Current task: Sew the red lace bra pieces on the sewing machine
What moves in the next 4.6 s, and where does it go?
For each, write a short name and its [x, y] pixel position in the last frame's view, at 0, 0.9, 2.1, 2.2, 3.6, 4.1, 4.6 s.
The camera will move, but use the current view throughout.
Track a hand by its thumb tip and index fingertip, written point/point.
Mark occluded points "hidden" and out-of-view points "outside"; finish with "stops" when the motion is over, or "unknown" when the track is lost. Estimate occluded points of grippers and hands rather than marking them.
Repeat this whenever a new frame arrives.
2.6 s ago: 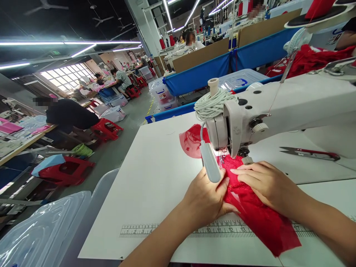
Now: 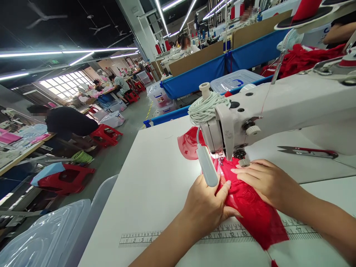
red lace bra piece with attached red fabric panel: [250, 201] [250, 195] [247, 195] [247, 195] [246, 192] [242, 188] [247, 190]
left hand: [248, 218]/[228, 183] [250, 230]/[230, 185] [248, 225]/[229, 181] [247, 222]/[228, 180] [238, 201]/[226, 172] unknown
right hand: [251, 178]/[236, 180] [244, 170]/[242, 166] [253, 173]/[242, 173] [252, 172]/[246, 175] [250, 167]/[245, 172] [247, 167]/[242, 169] [243, 167]/[238, 166]

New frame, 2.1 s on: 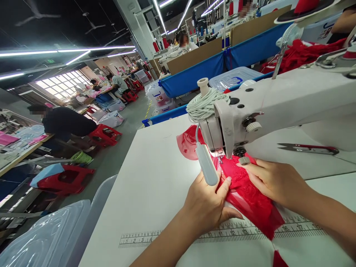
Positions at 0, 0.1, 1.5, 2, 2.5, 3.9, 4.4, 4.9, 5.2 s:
red lace bra piece with attached red fabric panel: [248, 193] [248, 193] [246, 190] [242, 186] [247, 188] [232, 220] [254, 202] [239, 193] [238, 198]
left hand: [249, 224]/[229, 180] [247, 221]/[228, 179] [238, 200]/[225, 171] unknown
right hand: [253, 171]/[242, 171] [252, 170]/[246, 173] [250, 165]/[245, 170] [247, 165]/[242, 167] [243, 166]/[238, 164] outside unknown

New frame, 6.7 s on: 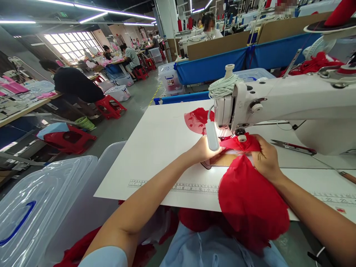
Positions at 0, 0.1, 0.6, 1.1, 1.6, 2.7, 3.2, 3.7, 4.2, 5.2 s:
red lace bra piece with attached red fabric panel: [242, 174] [242, 173] [237, 169] [236, 169] [235, 170] [234, 169] [235, 169] [234, 169] [233, 168] [234, 164]
left hand: [224, 147]/[213, 149] [223, 149]/[212, 151] [215, 157]/[217, 163] [233, 175]/[223, 158] [234, 181]/[223, 156] [232, 177]/[222, 154] [235, 178]/[221, 153] [230, 169]/[221, 153] [224, 166]/[221, 154] [234, 174]/[222, 154]
right hand: [247, 146]/[243, 141] [246, 145]/[242, 143] [245, 156]/[229, 156] unknown

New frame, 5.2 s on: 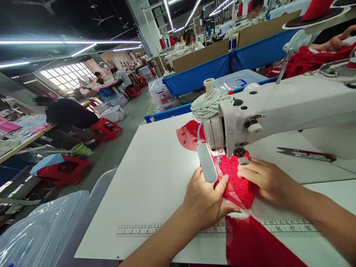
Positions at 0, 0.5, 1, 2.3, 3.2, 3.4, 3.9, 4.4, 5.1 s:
red lace bra piece with attached red fabric panel: [242, 193] [241, 192] [244, 195] [240, 202] [242, 203] [240, 204] [238, 193] [237, 203] [238, 200]
left hand: [246, 213]/[225, 178] [241, 207]/[224, 172] [218, 186]/[225, 190] [223, 186]/[223, 194] [231, 191]/[229, 192] [225, 186]/[220, 198] [222, 192]/[225, 187] [214, 173]/[207, 178] [220, 174]/[212, 180]

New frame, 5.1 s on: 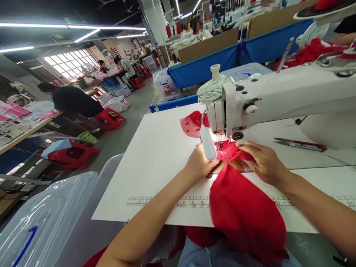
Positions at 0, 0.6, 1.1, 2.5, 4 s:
left hand: [218, 157]/[210, 162] [219, 161]/[220, 168] [213, 167]/[218, 166] [247, 191]/[225, 159] [216, 174]/[221, 159]
right hand: [243, 155]/[234, 152] [254, 160]/[236, 158] [257, 164]/[234, 159] [260, 161]/[240, 160] [247, 167]/[227, 164]

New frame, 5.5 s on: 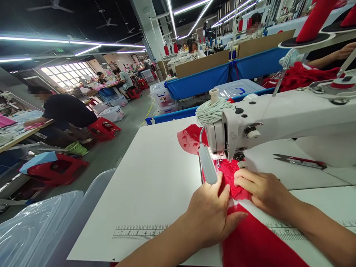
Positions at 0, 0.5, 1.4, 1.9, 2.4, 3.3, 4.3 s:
red lace bra piece with attached red fabric panel: [237, 193] [236, 193] [235, 198] [236, 201] [237, 200] [242, 206] [243, 206]
left hand: [247, 213]/[229, 197] [254, 225]/[228, 195] [247, 211]/[222, 183] [254, 223]/[225, 183] [252, 218]/[224, 177] [251, 214]/[227, 174] [250, 210]/[226, 177]
right hand: [257, 189]/[240, 189] [257, 188]/[240, 189] [248, 179]/[233, 177] unknown

